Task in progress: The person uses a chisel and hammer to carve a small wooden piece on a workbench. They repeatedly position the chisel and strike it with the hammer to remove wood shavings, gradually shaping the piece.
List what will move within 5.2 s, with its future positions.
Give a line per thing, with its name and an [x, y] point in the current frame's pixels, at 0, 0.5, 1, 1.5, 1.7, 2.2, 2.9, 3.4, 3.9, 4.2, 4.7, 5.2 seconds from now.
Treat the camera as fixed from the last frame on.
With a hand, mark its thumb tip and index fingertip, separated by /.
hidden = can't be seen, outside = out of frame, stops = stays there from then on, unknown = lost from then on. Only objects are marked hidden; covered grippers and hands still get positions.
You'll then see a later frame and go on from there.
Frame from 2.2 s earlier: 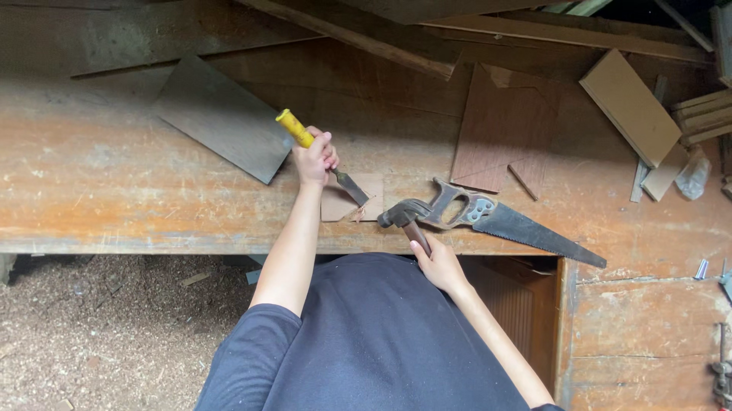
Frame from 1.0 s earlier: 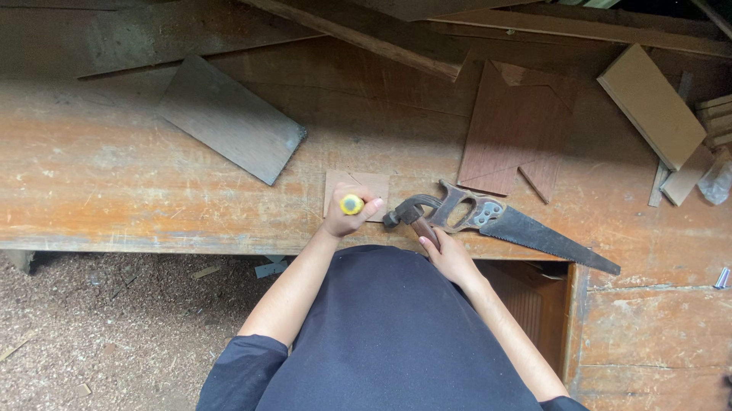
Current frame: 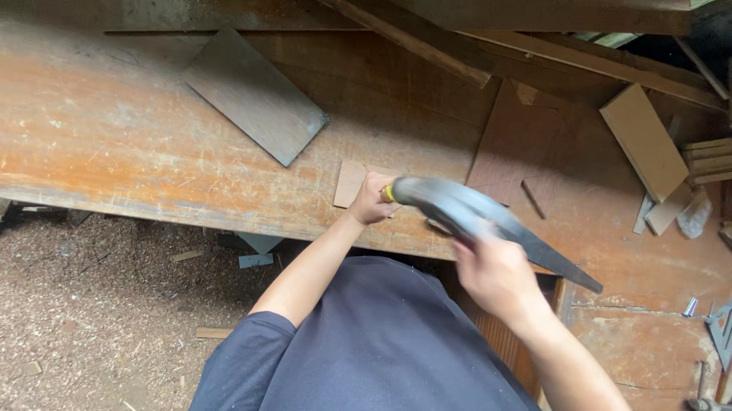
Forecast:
yellow-handled chisel: [387, 194] [387, 194] [389, 191] [390, 193] [395, 192] [386, 196] [386, 194] [390, 189] [355, 163] [351, 167] [349, 156] [344, 164]
claw hammer with wooden handle: [457, 223] [452, 221] [461, 222] [469, 219] [640, 294] [443, 220] [440, 212] [465, 219] [460, 232] [458, 240] [433, 235] [429, 236]
left hand: [410, 196]/[401, 194] [408, 199]/[405, 194] [413, 197]/[405, 194] [413, 198]/[410, 192] [413, 197]/[407, 195] [408, 200]/[409, 189] [411, 194]/[409, 190] [413, 190]/[400, 196] [371, 145]/[364, 151] [357, 137]/[350, 145] [350, 123]/[345, 131] [341, 127]/[335, 129]
right hand: [464, 244]/[469, 231] [451, 240]/[457, 227] [463, 248]/[467, 234] [474, 250]/[473, 225] [594, 304]/[558, 269] [437, 237]/[447, 219] [447, 231]/[453, 225] [461, 235]/[456, 236] [457, 248]/[454, 255] [455, 250]/[452, 256] [432, 247]/[435, 247] [430, 245]/[434, 244]

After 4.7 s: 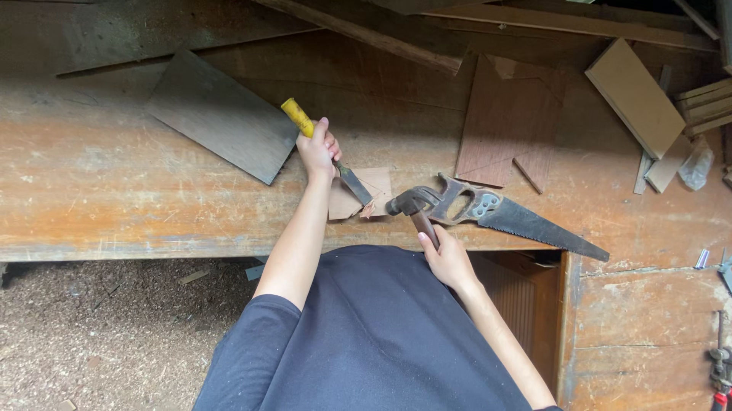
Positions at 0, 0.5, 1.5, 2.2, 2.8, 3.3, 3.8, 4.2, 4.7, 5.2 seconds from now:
yellow-handled chisel: [327, 154] [323, 163] [328, 156] [341, 173] [362, 177] [375, 179] [385, 181] [390, 187] stops
claw hammer with wooden handle: [422, 223] [418, 224] [420, 220] [415, 216] [415, 216] [416, 216] [612, 236] [452, 214] [550, 225] [468, 216]
small pale wooden piece: [359, 193] [359, 193] [359, 193] [367, 187] [350, 177] stops
left hand: [323, 120]/[320, 130] [314, 126]/[308, 128] [329, 126]/[316, 118] [367, 166]/[361, 175] [390, 176]/[384, 186] [402, 177]/[393, 184] [410, 179]/[393, 187] [414, 194]/[407, 185] stops
right hand: [422, 236]/[426, 235] [420, 233]/[425, 231] [421, 231]/[426, 228] [417, 229]/[424, 225] [418, 230]/[425, 227] [419, 231]/[425, 228] [572, 266]/[555, 227] [456, 238]/[460, 217] [539, 255]/[521, 235] [466, 236]/[475, 220]

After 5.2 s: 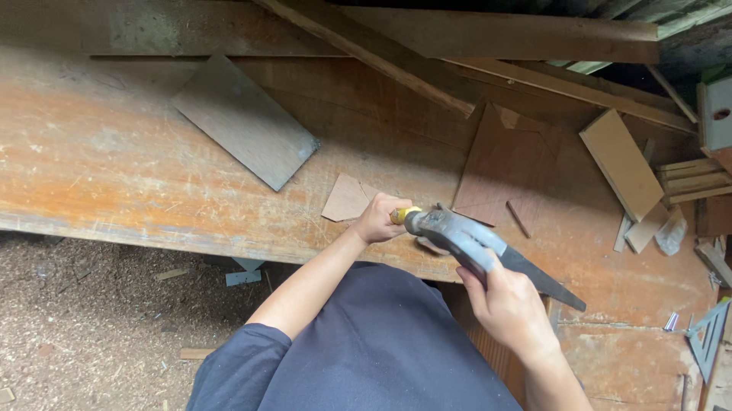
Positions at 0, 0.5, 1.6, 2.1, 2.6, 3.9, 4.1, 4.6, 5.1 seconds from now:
claw hammer with wooden handle: [468, 251] [536, 281] [652, 323] [457, 240] [650, 333] [456, 246] [459, 245] [649, 374] [441, 253]
right hand: [464, 270]/[473, 256] [525, 296]/[524, 269] [649, 344]/[600, 299] [452, 262]/[460, 243] [650, 356]/[588, 303] [463, 273]/[469, 263] [456, 269]/[465, 247] [681, 407]/[589, 339] [444, 275]/[450, 257]

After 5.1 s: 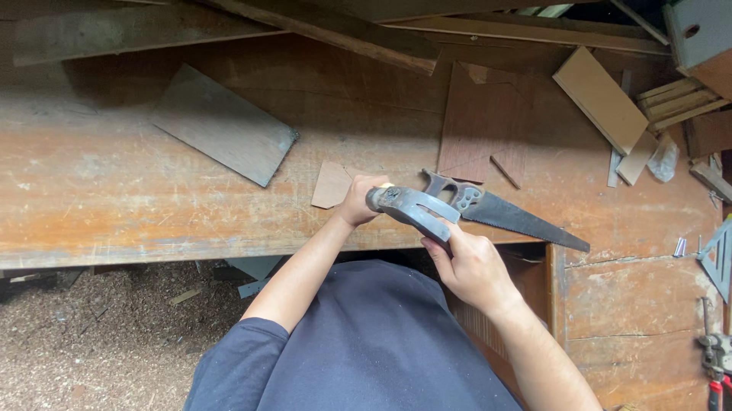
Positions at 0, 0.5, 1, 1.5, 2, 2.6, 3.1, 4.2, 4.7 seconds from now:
yellow-handled chisel: [379, 188] [379, 193] [379, 192] [378, 191] [332, 167] [336, 168] [344, 187] [368, 208] [373, 204]
claw hammer with wooden handle: [424, 221] [582, 253] [431, 216] [456, 218] [465, 222] [416, 231] [418, 226] [467, 202] [424, 218]
small pale wooden piece: [342, 187] [342, 187] [342, 187] [342, 187] [358, 203] [350, 197] stops
left hand: [398, 198]/[390, 193] [401, 193]/[385, 196] [396, 206]/[400, 189] [400, 189]/[384, 198] [337, 142]/[332, 148] [339, 149]/[335, 158] [363, 181]/[360, 187] [391, 198]/[383, 207] [394, 210]/[390, 199]
right hand: [430, 242]/[434, 224] [568, 292]/[542, 240] [438, 236]/[445, 224] [455, 234]/[452, 239] [461, 238]/[460, 249] [421, 239]/[427, 242] [420, 232]/[428, 234] [469, 224]/[473, 208] [441, 244]/[447, 232]

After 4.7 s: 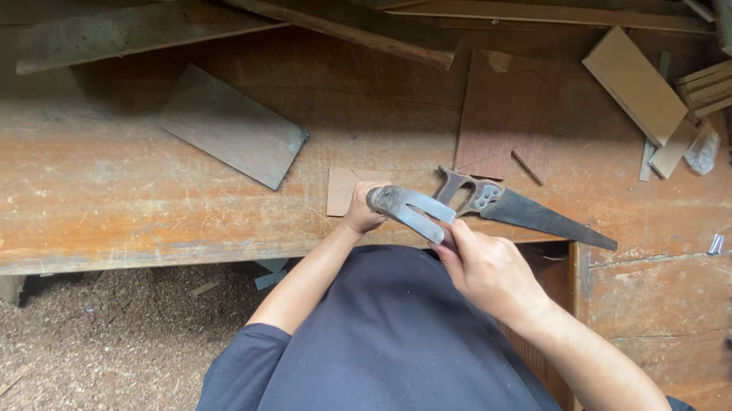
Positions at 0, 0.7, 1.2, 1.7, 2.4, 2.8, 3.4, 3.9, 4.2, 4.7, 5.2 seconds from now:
yellow-handled chisel: [376, 201] [384, 195] [379, 197] [380, 193] [367, 187] [327, 162] [325, 157] [340, 159] [378, 208] [315, 182] [308, 194]
claw hammer with wooden handle: [424, 219] [632, 293] [439, 213] [539, 249] [467, 218] [476, 230] [418, 224] [409, 220] stops
left hand: [400, 206]/[395, 195] [402, 197]/[392, 194] [398, 203]/[398, 189] [396, 199]/[390, 192] [387, 186]/[377, 195] [341, 146]/[336, 155] [323, 130]/[321, 137] [357, 144]/[352, 155] [399, 203]/[392, 205] [313, 161]/[315, 180] [318, 178]/[316, 195]
right hand: [441, 247]/[449, 234] [562, 289]/[552, 261] [442, 239]/[456, 231] [483, 250]/[475, 244] [470, 241]/[471, 235] [478, 253]/[481, 248] [422, 239]/[428, 238] [415, 233]/[425, 232] [416, 230]/[426, 229] stops

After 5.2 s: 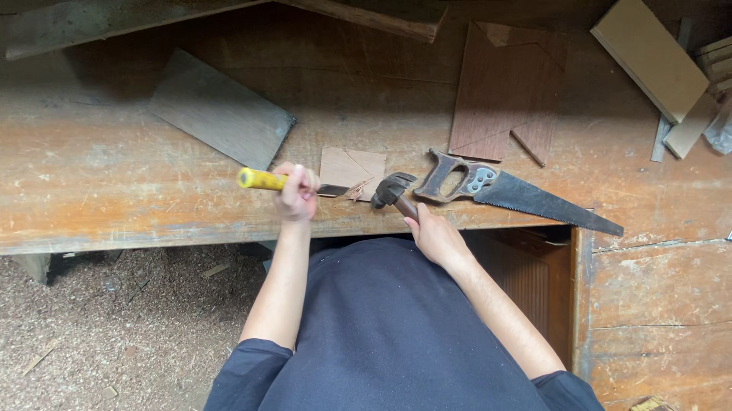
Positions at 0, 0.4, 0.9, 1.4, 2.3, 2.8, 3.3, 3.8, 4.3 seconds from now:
yellow-handled chisel: [292, 184] [325, 175] [344, 163] [349, 162] [369, 169] [371, 174] [376, 175] [386, 180] [388, 180]
claw hammer with wooden handle: [404, 205] [403, 205] [404, 207] [405, 206] [459, 179] [430, 193] [440, 196] [436, 217] [467, 200]
left hand: [301, 168]/[300, 185] [350, 166]/[346, 178] [368, 154]/[360, 167] [374, 154]/[367, 168] [392, 164]/[376, 177] [388, 174]/[386, 171] [395, 178]/[391, 172] [407, 186]/[406, 176] [403, 187]/[402, 178]
right hand: [407, 218]/[419, 214] [407, 219]/[419, 215] [407, 218]/[418, 215] [408, 219]/[419, 215] [456, 207]/[464, 192] [436, 225]/[450, 207] [446, 225]/[448, 196] [446, 247]/[454, 226] [466, 230]/[470, 209]

